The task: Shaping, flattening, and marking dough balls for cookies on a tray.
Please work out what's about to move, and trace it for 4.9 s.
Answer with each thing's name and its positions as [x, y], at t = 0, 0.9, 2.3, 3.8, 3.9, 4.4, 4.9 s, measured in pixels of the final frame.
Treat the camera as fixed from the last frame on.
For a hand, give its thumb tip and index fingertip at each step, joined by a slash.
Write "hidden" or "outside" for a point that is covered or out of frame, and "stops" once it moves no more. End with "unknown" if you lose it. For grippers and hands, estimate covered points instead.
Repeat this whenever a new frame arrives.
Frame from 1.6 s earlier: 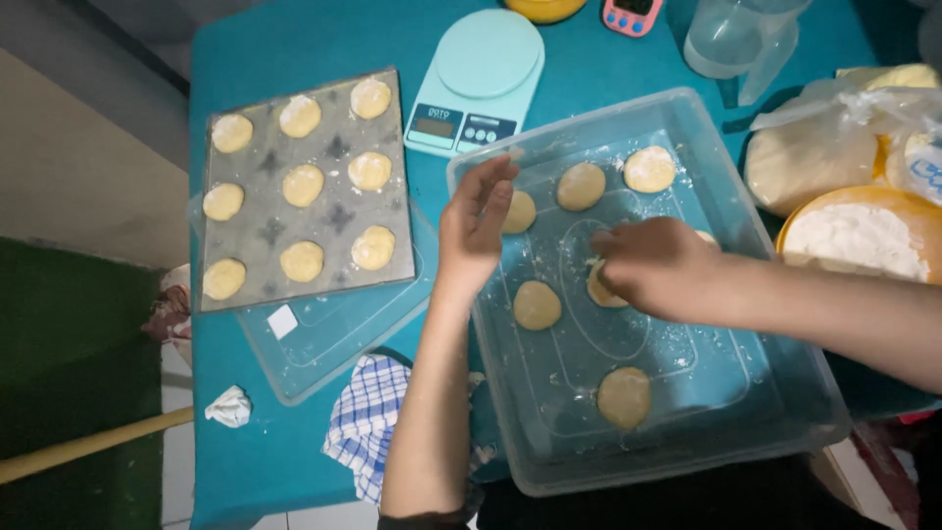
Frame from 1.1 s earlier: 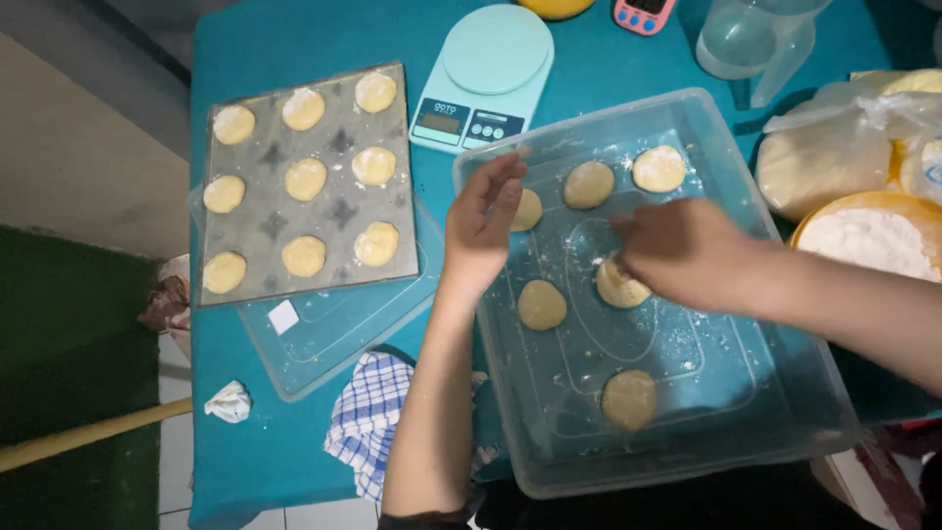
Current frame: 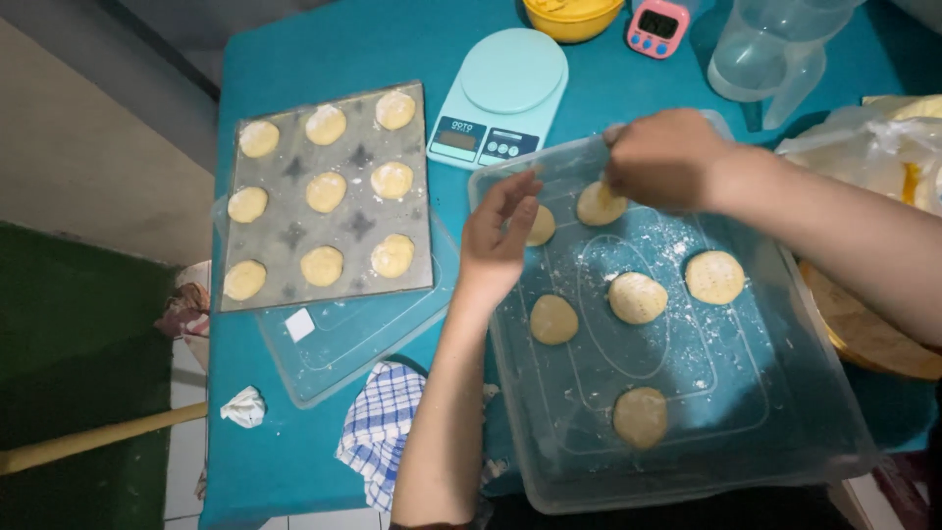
yellow plastic fork: [608, 191] [601, 191] [531, 217] hidden [540, 284] hidden hidden
left hand: [531, 200]/[530, 172] [527, 203]/[526, 176] [469, 186]/[507, 163] [476, 182]/[490, 149] [477, 182]/[492, 149] [484, 183]/[497, 150] [488, 183]/[500, 151]
right hand: [616, 183]/[620, 182] [613, 188]/[623, 173] [537, 215]/[537, 188] [552, 233]/[554, 210] [553, 278]/[553, 270] [565, 309]/[554, 287] [594, 305]/[577, 290]

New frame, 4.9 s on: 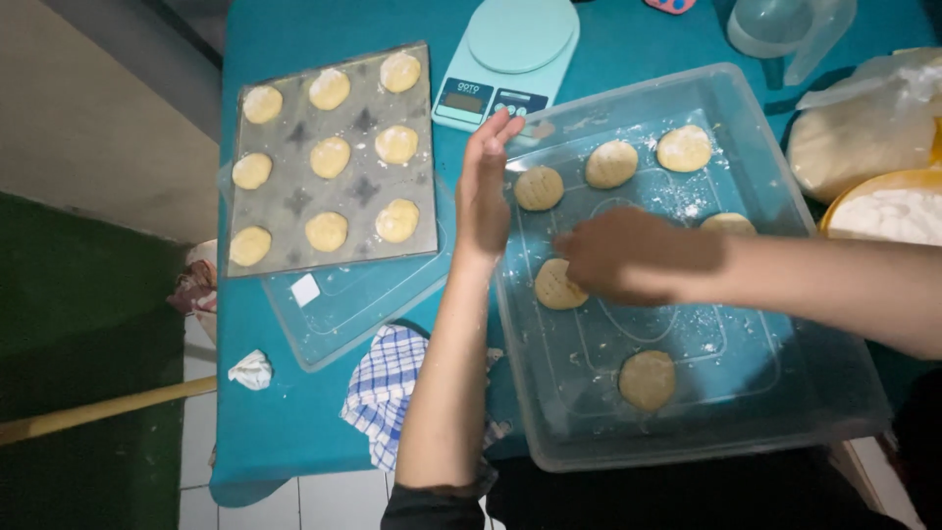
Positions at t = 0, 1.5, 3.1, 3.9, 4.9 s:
yellow plastic fork: hidden [670, 375] hidden [694, 240] [636, 229]
left hand: [488, 144]/[502, 114] [487, 155]/[500, 121] [513, 196]/[523, 174] [489, 156]/[500, 133] [496, 155]/[504, 130]
right hand: [595, 272]/[579, 258] [691, 396]/[677, 388] unknown

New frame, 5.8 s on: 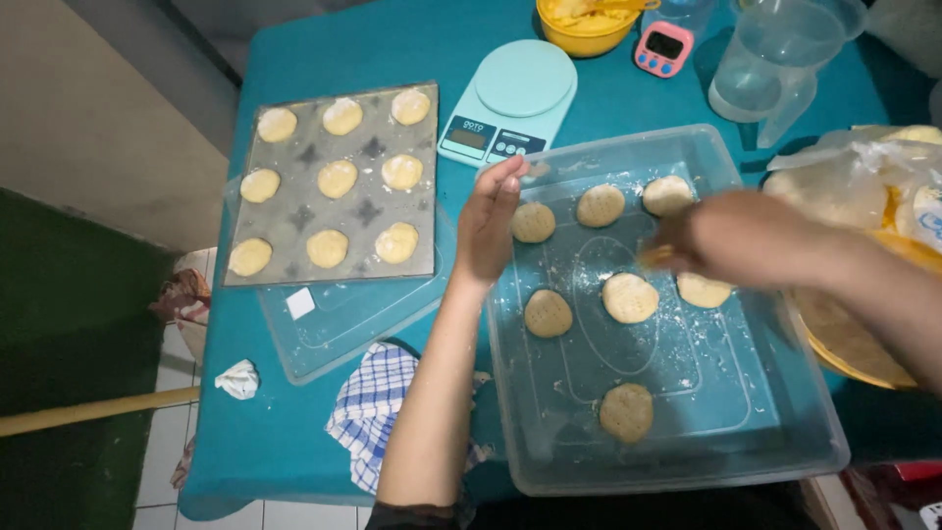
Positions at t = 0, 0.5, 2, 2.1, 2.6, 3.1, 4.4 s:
yellow plastic fork: [656, 256] [603, 186] [600, 135] [595, 140] [608, 125] [590, 210] [630, 239]
left hand: [512, 182]/[520, 160] [511, 181]/[520, 161] [491, 176]/[500, 147] [489, 174]/[496, 144] [491, 173]/[495, 144] [496, 176]/[500, 146] [504, 179]/[508, 150]
right hand: [655, 279]/[648, 256] [611, 195]/[617, 185] [540, 197]/[541, 190] [551, 204]/[555, 196] [538, 200]/[544, 195] [592, 220]/[589, 206] [562, 316]/[554, 310]

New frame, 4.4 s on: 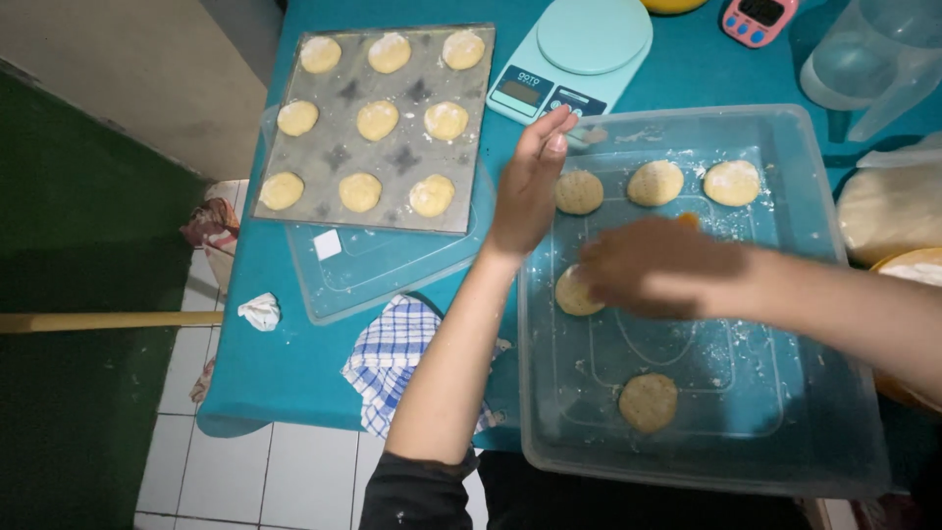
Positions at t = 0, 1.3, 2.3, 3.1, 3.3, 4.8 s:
yellow plastic fork: [686, 221] [797, 234] [806, 279] [706, 374] [693, 380] outside
left hand: [557, 139]/[564, 108] [564, 133]/[571, 104] [569, 132]/[576, 107] [565, 137]/[576, 110] [569, 138]/[576, 112] [568, 149]/[579, 123]
right hand: [597, 295]/[588, 286] [685, 293]/[676, 268] [834, 305]/[835, 287] [720, 397]/[694, 361] [705, 397]/[683, 364] [939, 324]/outside

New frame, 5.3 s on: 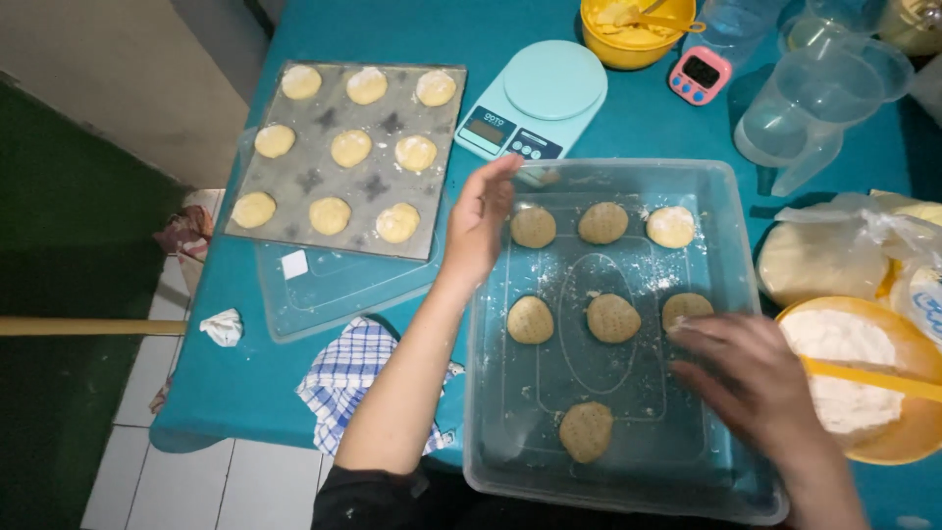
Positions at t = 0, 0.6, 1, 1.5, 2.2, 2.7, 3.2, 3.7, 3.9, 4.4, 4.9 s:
metal baking tray with dough balls: [350, 153] [350, 153] [350, 153] [350, 153] [350, 153] [345, 146] [342, 130] [390, 83] [398, 85] stops
clear plastic lid with white sticker: [350, 272] [350, 272] [350, 272] [350, 272] [350, 272] [350, 272] [350, 272] [350, 272] [350, 272] [350, 272] [352, 218]
left hand: [509, 190]/[517, 165] [268, 208]/[287, 198] [278, 260]/[304, 252] [293, 256]/[316, 251] [328, 242]/[340, 240] [339, 224]/[339, 225] [346, 192]/[352, 179] [412, 138]/[420, 133] [426, 146]/[443, 149] [278, 275]/[258, 297] [277, 287]/[259, 297]
right hand: [686, 370]/[686, 330] [668, 356]/[667, 328] [670, 353]/[669, 325] [671, 355]/[666, 322] [666, 358]/[661, 325] [668, 359]/[666, 331] [667, 359]/[662, 328] [668, 359]/[665, 329] [668, 359]/[664, 330] [664, 359]/[660, 330] [660, 359]/[656, 329]

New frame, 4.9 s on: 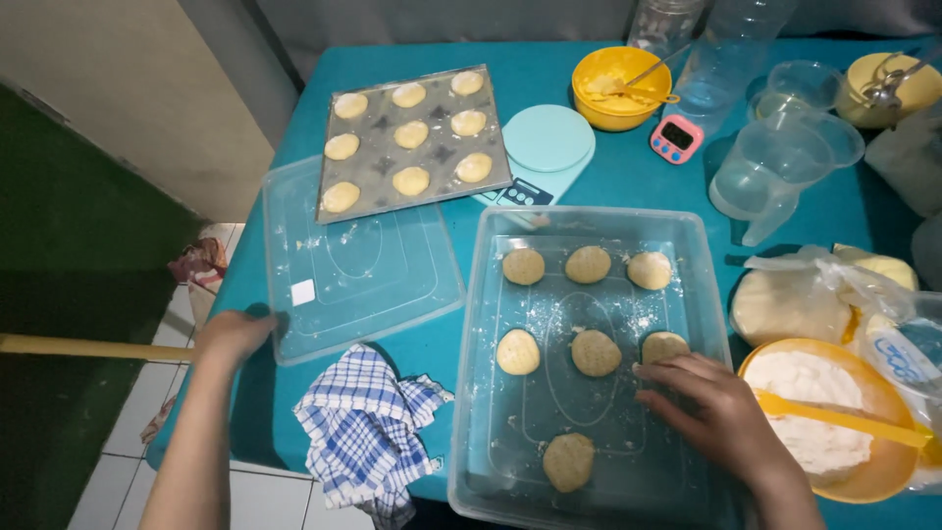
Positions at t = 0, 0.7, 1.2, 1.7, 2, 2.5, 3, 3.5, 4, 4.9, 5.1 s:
clear plastic lid with white sticker: [358, 253] [357, 256] [316, 285] [246, 365] [446, 370] [626, 363] [617, 358] [611, 358] [608, 352] [612, 350] [615, 353]
left hand: [276, 319]/[257, 329] [261, 302]/[266, 315] [194, 317]/[207, 316] [20, 449]/[48, 429] [271, 403]/[284, 373] [475, 419]/[471, 386] [477, 436]/[467, 402] [476, 433]/[462, 403] [468, 424]/[460, 389] [497, 206]/[492, 199] [496, 204]/[494, 205]
right hand: [645, 399]/[641, 369] [646, 402]/[640, 371] [684, 382]/[683, 355] [679, 387]/[680, 358] [704, 422]/[686, 387] [790, 445]/[775, 419] [765, 455]/[775, 437] [754, 450]/[771, 425] [751, 445]/[767, 414] [678, 188]/[697, 201] [677, 176]/[699, 202]

